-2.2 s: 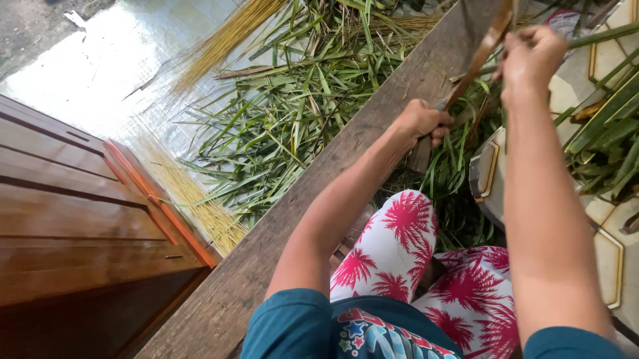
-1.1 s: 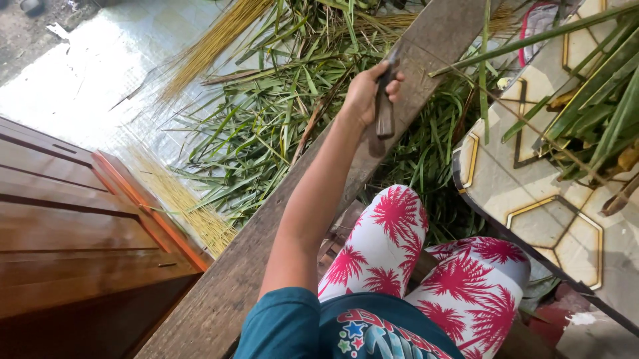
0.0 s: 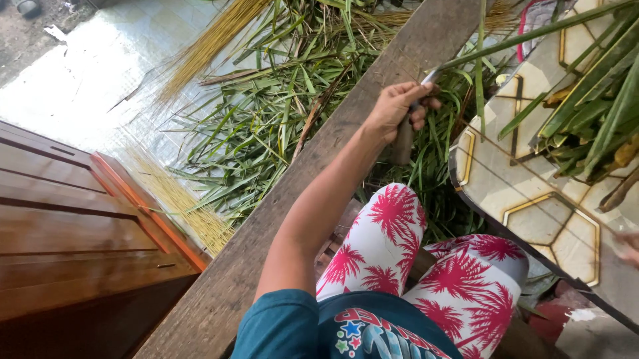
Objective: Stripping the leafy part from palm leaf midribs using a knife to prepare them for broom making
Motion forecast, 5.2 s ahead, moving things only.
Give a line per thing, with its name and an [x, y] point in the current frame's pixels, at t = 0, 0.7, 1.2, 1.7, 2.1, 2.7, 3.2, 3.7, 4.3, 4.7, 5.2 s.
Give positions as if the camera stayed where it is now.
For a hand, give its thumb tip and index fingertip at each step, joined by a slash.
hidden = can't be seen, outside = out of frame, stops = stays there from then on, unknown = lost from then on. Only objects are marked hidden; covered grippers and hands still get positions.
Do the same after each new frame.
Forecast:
wooden-handled knife: [412, 112] [436, 122] [437, 115] [438, 123] [444, 131] [442, 132] [442, 132] [432, 122] [394, 93] [414, 100] [451, 133]
thin palm midrib: [524, 170] [522, 146] [538, 150] [535, 135] [527, 141] [524, 144] [523, 143] [522, 143] [522, 142] [535, 140] [523, 134]
left hand: [429, 89]/[434, 92] [457, 94]/[458, 95] [457, 91]/[463, 77] [458, 97]/[464, 87] [466, 107]/[473, 93] [466, 107]/[472, 96] [465, 109]/[470, 99] [453, 100]/[458, 94] [402, 65]/[406, 58] [430, 74]/[431, 77] [471, 108]/[477, 97]
right hand: [580, 235]/[578, 228] [470, 108]/[469, 102] [497, 95]/[495, 92] [490, 99]/[491, 92] [484, 99]/[484, 97] [481, 100]/[479, 99] [479, 103]/[478, 99] [477, 105]/[475, 102] [476, 108]/[475, 106] [486, 99]/[489, 96] [488, 97]/[489, 97]

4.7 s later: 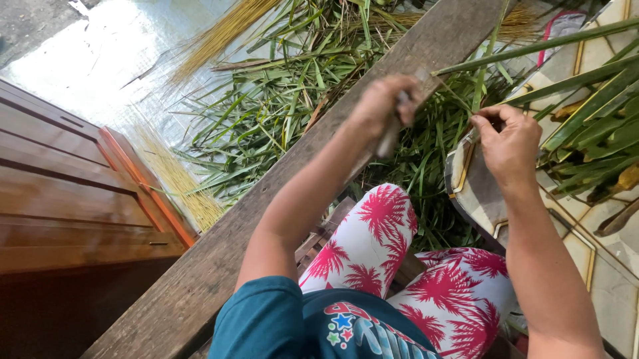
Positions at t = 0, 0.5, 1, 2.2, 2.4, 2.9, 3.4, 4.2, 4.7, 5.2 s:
wooden-handled knife: [399, 110] [436, 146] [419, 127] [410, 112] [394, 102] [362, 85] [402, 111] [444, 146] [409, 109] [358, 81]
thin palm midrib: [517, 163] [507, 155] [508, 160] [509, 159] [507, 160] [509, 162] [516, 158] [513, 165] [507, 163] [506, 167]
left hand: [417, 86]/[418, 89] [458, 123]/[466, 113] [438, 103]/[445, 95] [425, 91]/[431, 79] [409, 80]/[410, 72] [367, 57]/[373, 49] [417, 85]/[416, 96] [463, 120]/[469, 111] [418, 84]/[427, 77] [361, 52]/[365, 45]
right hand: [473, 116]/[476, 113] [475, 115]/[475, 114] [470, 116]/[471, 116] [469, 116]/[472, 116] [466, 118]/[468, 118] [468, 120]/[470, 119] [483, 114]/[483, 113] [479, 115]/[477, 119] [468, 122]/[468, 123] [465, 124]/[464, 129]

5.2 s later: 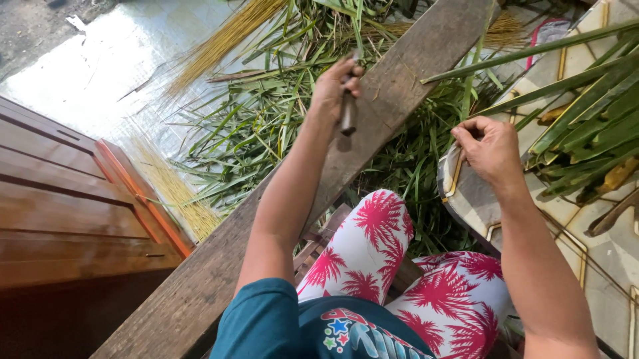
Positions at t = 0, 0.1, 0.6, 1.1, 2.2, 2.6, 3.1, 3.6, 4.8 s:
wooden-handled knife: [350, 90] [336, 83] [417, 141] [412, 138] [337, 82] [402, 127] [420, 143] [401, 121] [429, 149]
left hand: [352, 62]/[356, 55] [335, 57]/[339, 50] [441, 123]/[452, 106] [436, 116]/[447, 105] [338, 51]/[342, 40] [427, 104]/[432, 103] [441, 119]/[448, 106] [413, 96]/[418, 87] [448, 126]/[458, 115]
right hand: [455, 129]/[454, 134] [456, 129]/[456, 133] [468, 119]/[466, 120] [462, 121]/[463, 120] [460, 124]/[459, 123] [469, 117]/[470, 116] [463, 120]/[465, 117] [458, 125]/[460, 122] [466, 121]/[465, 124]

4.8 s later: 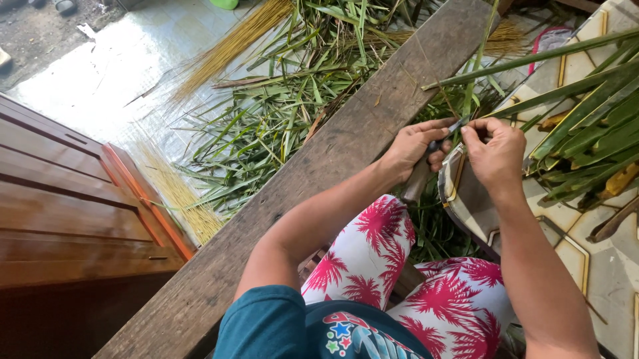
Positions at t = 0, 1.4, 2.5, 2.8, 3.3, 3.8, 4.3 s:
wooden-handled knife: [429, 155] [429, 154] [406, 128] [386, 117] [394, 127] [418, 148] [418, 153]
thin palm midrib: [493, 170] [495, 165] [492, 170] [492, 170] [494, 179] [487, 159] [477, 156]
left hand: [448, 131]/[458, 121] [451, 133]/[461, 121] [417, 105]/[424, 97] [396, 90]/[403, 82] [408, 104]/[413, 106] [437, 130]/[450, 117] [438, 134]/[447, 125]

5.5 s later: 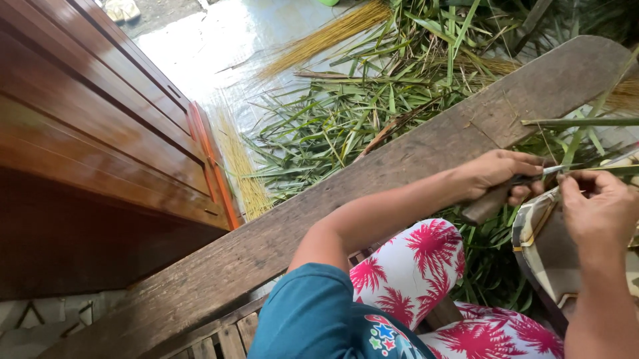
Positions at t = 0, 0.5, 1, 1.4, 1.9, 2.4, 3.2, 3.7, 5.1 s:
wooden-handled knife: [512, 187] [489, 153] [508, 179] [511, 184] [515, 197] [510, 203] [499, 177] [514, 197] [484, 156]
thin palm midrib: [577, 209] [568, 204] [569, 194] [558, 178] [559, 178] [555, 188] [545, 181] [552, 173] [536, 180]
left hand: [542, 173]/[555, 167] [509, 130]/[520, 123] [535, 158]/[546, 151] [537, 167]/[548, 158] [544, 177]/[557, 168] [540, 183]/[550, 173] [523, 160]/[529, 149] [543, 180]/[550, 175] [504, 135]/[512, 128]
right hand: [564, 175]/[569, 176] [556, 175]/[559, 175] [563, 172]/[569, 175] [560, 175]/[565, 176] [566, 175]/[566, 173] [562, 181]/[564, 177] [550, 180]/[550, 182] [560, 182]/[561, 180] [537, 183]/[539, 186]

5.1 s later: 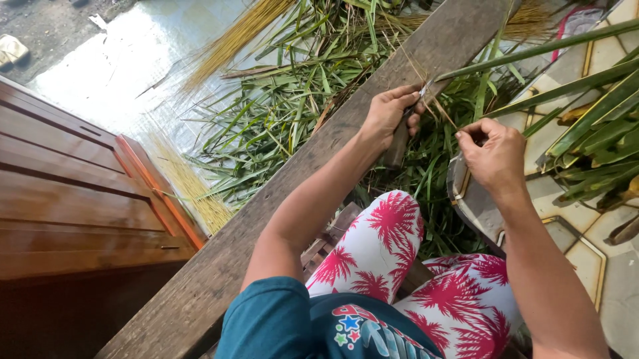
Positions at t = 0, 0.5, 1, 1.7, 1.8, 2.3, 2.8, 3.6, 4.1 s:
wooden-handled knife: [407, 119] [417, 136] [429, 154] [409, 127] [404, 123] [420, 142] [429, 145] [423, 141] [420, 121]
thin palm midrib: [457, 131] [473, 123] [467, 124] [458, 128] [458, 128] [472, 122] stops
left hand: [419, 95]/[425, 86] [435, 110]/[444, 110] [450, 130]/[458, 120] [421, 104]/[425, 95] [410, 99]/[412, 91] [441, 116]/[443, 110] [453, 121]/[461, 111] [443, 115]/[450, 107] [435, 99]/[442, 88]
right hand: [459, 133]/[461, 135] [475, 124]/[477, 125] [469, 125]/[470, 123] [460, 132]/[463, 129] [460, 130]/[462, 130] [476, 125]/[481, 123] [475, 127]/[479, 124] [477, 126]/[476, 122] [475, 133]/[477, 133]

